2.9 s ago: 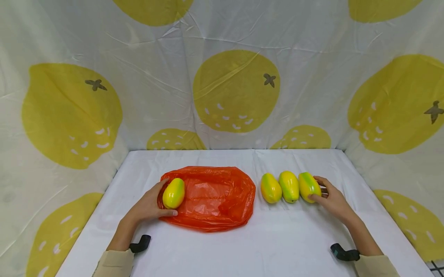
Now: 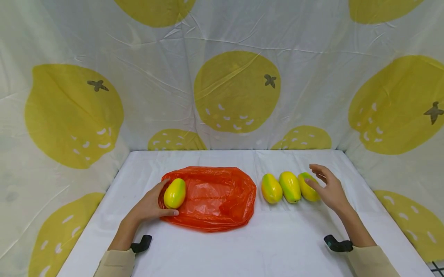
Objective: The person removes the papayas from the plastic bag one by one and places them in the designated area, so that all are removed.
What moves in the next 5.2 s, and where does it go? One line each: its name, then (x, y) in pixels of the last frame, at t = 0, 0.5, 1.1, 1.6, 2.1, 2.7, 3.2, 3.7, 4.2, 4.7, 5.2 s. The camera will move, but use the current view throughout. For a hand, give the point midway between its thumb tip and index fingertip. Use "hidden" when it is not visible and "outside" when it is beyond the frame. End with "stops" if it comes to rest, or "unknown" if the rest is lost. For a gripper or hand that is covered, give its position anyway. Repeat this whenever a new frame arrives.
right hand: (304, 172) (290, 169) (275, 167) (265, 167) (253, 168) (237, 170) (226, 173) (215, 175) (207, 178) (200, 181) (190, 185)

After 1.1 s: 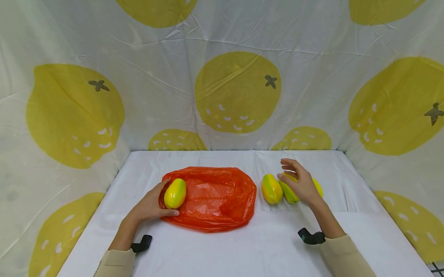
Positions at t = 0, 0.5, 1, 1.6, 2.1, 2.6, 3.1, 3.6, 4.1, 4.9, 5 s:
right hand: (276, 167) (265, 167) (253, 168) (238, 170) (226, 173) (216, 176) (207, 178) (200, 181) (191, 185) (177, 191) (175, 192)

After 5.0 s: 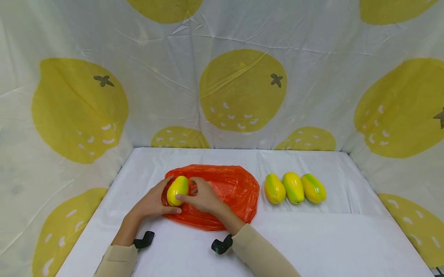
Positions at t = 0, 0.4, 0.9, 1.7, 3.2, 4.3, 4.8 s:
yellow papaya: (178, 191) (178, 191) (178, 190) (187, 189) (230, 176) (261, 173) (273, 173)
right hand: (178, 190) (175, 190) (172, 189) (181, 187) (225, 173) (258, 170) (271, 170)

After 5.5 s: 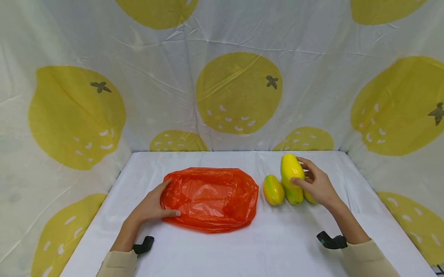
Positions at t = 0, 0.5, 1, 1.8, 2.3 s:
yellow papaya: (292, 172) (307, 172) (320, 175) (334, 181) (334, 187)
right hand: (290, 168) (306, 168) (319, 171) (333, 176) (333, 181)

